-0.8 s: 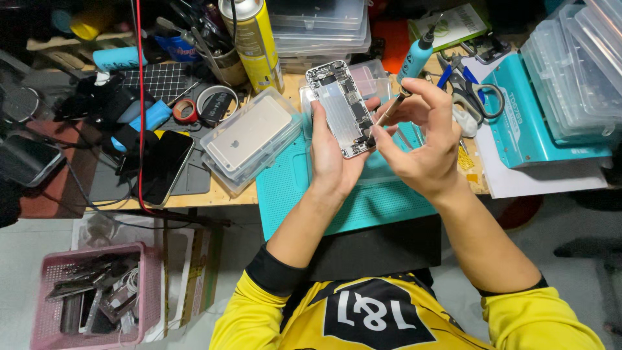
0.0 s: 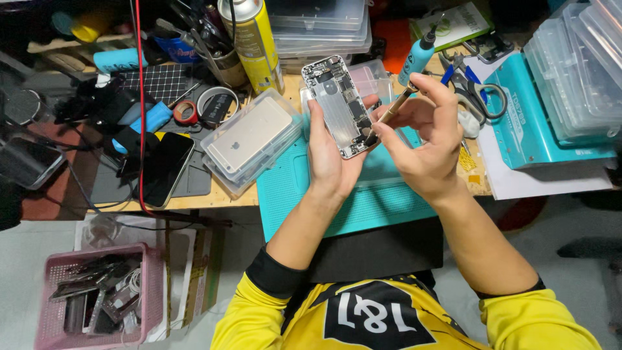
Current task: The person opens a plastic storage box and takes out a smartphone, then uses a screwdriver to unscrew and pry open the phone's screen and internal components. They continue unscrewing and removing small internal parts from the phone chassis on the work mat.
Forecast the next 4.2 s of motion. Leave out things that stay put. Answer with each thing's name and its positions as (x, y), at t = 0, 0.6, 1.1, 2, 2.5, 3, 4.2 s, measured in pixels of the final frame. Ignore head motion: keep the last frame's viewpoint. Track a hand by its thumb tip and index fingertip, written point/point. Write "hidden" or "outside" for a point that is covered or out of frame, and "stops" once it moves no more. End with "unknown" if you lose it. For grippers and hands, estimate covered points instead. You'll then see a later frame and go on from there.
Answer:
open silver smartphone chassis: (339, 106) (337, 99) (310, 97) (282, 98) (288, 96) (297, 89) (339, 91)
gold precision screwdriver: (393, 109) (395, 104) (391, 108) (359, 129) (368, 133) (365, 131) (376, 146)
left hand: (307, 104)/(359, 90) (306, 98)/(354, 79) (279, 99)/(324, 78) (257, 112)/(299, 81) (263, 113)/(302, 78) (282, 114)/(314, 80) (326, 128)/(347, 84)
right hand: (376, 127)/(414, 80) (373, 131)/(421, 75) (366, 123)/(395, 79) (358, 130)/(374, 117) (365, 132)/(381, 119) (365, 130)/(364, 122) (362, 149)/(356, 139)

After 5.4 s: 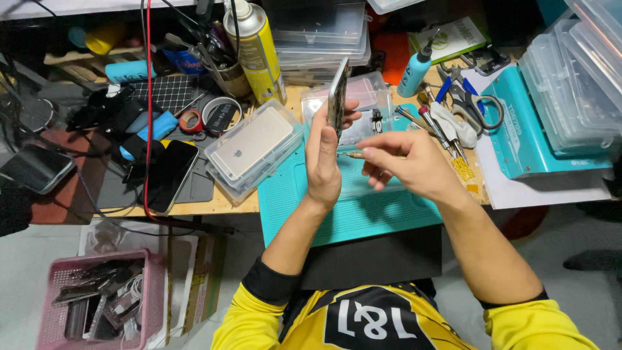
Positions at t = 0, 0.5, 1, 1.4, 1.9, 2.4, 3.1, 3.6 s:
open silver smartphone chassis: (337, 101) (333, 104) (331, 106) (326, 106) (321, 107) (344, 96) (300, 101) (254, 110)
gold precision screwdriver: (379, 157) (378, 159) (380, 160) (378, 159) (376, 161) (413, 150) (417, 148) (393, 135)
left hand: (323, 130)/(348, 101) (319, 130)/(345, 103) (316, 129)/(346, 104) (305, 125)/(343, 103) (297, 123)/(342, 104) (317, 97)/(363, 84) (268, 103)/(315, 80) (220, 116)/(266, 86)
right hand: (369, 157)/(359, 150) (364, 159)/(354, 152) (365, 160)/(356, 155) (367, 160)/(357, 153) (366, 163)/(356, 154) (402, 156)/(395, 147) (407, 157)/(399, 132) (380, 139)/(374, 133)

